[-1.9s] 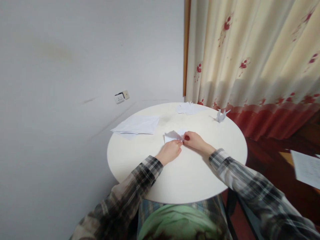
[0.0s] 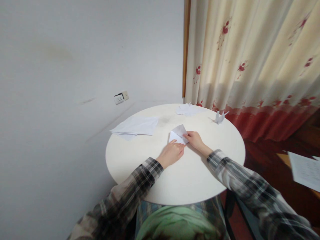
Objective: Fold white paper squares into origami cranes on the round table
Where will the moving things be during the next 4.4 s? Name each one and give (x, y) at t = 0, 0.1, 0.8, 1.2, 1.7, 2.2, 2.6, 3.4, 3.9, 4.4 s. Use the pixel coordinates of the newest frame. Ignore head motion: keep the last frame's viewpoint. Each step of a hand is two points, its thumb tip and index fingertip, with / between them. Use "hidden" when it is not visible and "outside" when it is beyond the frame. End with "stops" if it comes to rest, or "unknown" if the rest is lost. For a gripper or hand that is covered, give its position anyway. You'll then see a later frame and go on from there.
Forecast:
left hand: (183, 149)/(186, 148) (181, 147)/(183, 147) (169, 135)/(167, 130) (175, 144)/(170, 145) (173, 143)/(169, 145) (174, 142)/(171, 147) (174, 139)/(173, 148) (178, 150)/(177, 148) (177, 153)/(177, 148) (177, 156)/(177, 148)
right hand: (183, 134)/(185, 140) (184, 134)/(185, 139) (185, 135)/(185, 138) (182, 137)/(182, 137) (181, 140)/(181, 143) (177, 147)/(175, 148) (179, 150)/(175, 151) (181, 148)/(178, 151) (179, 151)/(178, 151) (179, 151)/(178, 151)

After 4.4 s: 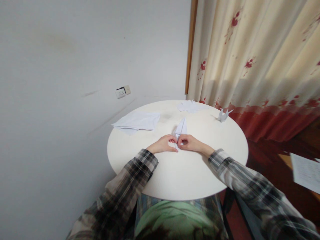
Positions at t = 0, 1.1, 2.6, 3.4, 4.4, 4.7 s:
partly folded white origami paper: (180, 133) (180, 133) (181, 134) (179, 140) stops
left hand: (178, 152)/(178, 143) (177, 139)/(178, 144) (176, 141)/(176, 141) (178, 146)/(178, 136) (176, 141)/(179, 139) (175, 140)/(175, 139)
right hand: (180, 147)/(179, 147) (179, 140)/(181, 141) stops

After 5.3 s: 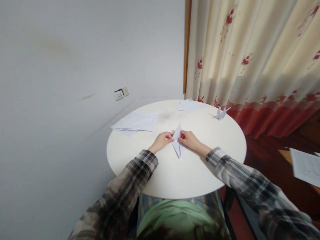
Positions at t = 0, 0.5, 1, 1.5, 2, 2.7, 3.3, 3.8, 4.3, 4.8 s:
partly folded white origami paper: (178, 139) (178, 140) (179, 140) (177, 144) (176, 146) (176, 152) (173, 146) (171, 146) (172, 146) (174, 145)
left hand: (174, 140)/(171, 141) (174, 140)/(171, 142) (175, 141)/(173, 142) (177, 141)/(176, 142) (178, 138)/(177, 141) (181, 141)/(176, 146) (174, 136)/(173, 138) (172, 137)/(172, 137) (172, 136)/(171, 137) (176, 137)/(175, 136)
right hand: (180, 138)/(180, 140) (182, 131)/(184, 128) (178, 142)/(179, 129) (177, 144)/(176, 131) (176, 143)/(174, 137) (178, 134)/(178, 138) (177, 141)/(178, 139) (176, 144)/(178, 139) (179, 145)/(177, 139) (178, 140)/(183, 141)

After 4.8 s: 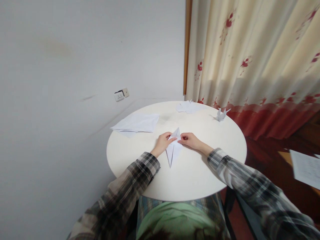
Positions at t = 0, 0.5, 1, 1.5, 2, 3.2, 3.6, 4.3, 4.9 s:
partly folded white origami paper: (174, 146) (180, 144) (181, 142) (180, 142) (181, 144) (178, 143) (179, 142) (180, 140) (176, 140)
left hand: (176, 138)/(175, 138) (177, 140)/(176, 141) (176, 138)/(175, 139) (175, 140)/(173, 141) (178, 144)/(185, 144) (181, 149)/(182, 140) (181, 147)/(181, 138) (173, 144)/(182, 141) (179, 142)/(179, 133)
right hand: (178, 142)/(184, 143) (179, 139)/(180, 140) (181, 135)/(181, 137) (181, 138)/(183, 134) (181, 138)/(183, 131) (181, 140)/(178, 135) (181, 138)/(179, 132) (187, 133)/(186, 132) (180, 137)/(178, 137)

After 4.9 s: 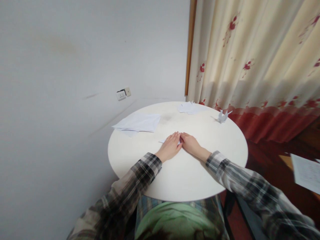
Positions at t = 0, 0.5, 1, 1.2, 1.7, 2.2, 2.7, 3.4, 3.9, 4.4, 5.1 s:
left hand: (181, 143)/(181, 134) (182, 148)/(180, 137) (182, 148)/(183, 140) (182, 150)/(183, 141) (183, 153)/(184, 141) (182, 154)/(184, 144) (181, 148)/(183, 143) (180, 152)/(183, 146) (180, 149)/(182, 147) (179, 145)/(178, 147) (177, 144)/(177, 144)
right hand: (182, 138)/(179, 137) (176, 146)/(177, 135) (189, 139)/(186, 134) (191, 137)/(187, 135) (185, 152)/(180, 140) (186, 150)/(181, 142) (185, 150)/(180, 142) (184, 151)/(182, 149) (185, 148)/(184, 149) (184, 146)/(185, 148) (184, 145)/(183, 145)

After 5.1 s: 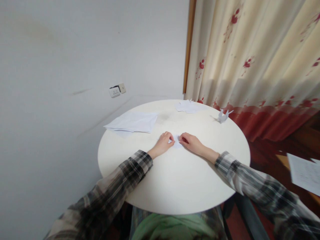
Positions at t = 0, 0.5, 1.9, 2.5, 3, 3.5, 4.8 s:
partly folded white origami paper: (176, 141) (175, 142) (177, 145) (177, 145) (179, 146) (179, 148) (176, 148)
left hand: (173, 142)/(173, 141) (173, 141)/(175, 137) (176, 144)/(179, 142) (176, 143)/(179, 141) (176, 143)/(175, 139) (176, 144)/(175, 142) (177, 148)/(181, 144)
right hand: (181, 142)/(180, 142) (182, 144)/(176, 144) (179, 148)/(176, 147) (181, 152)/(176, 146) (179, 145)/(175, 143) (181, 142)/(176, 145) (180, 146)/(180, 148)

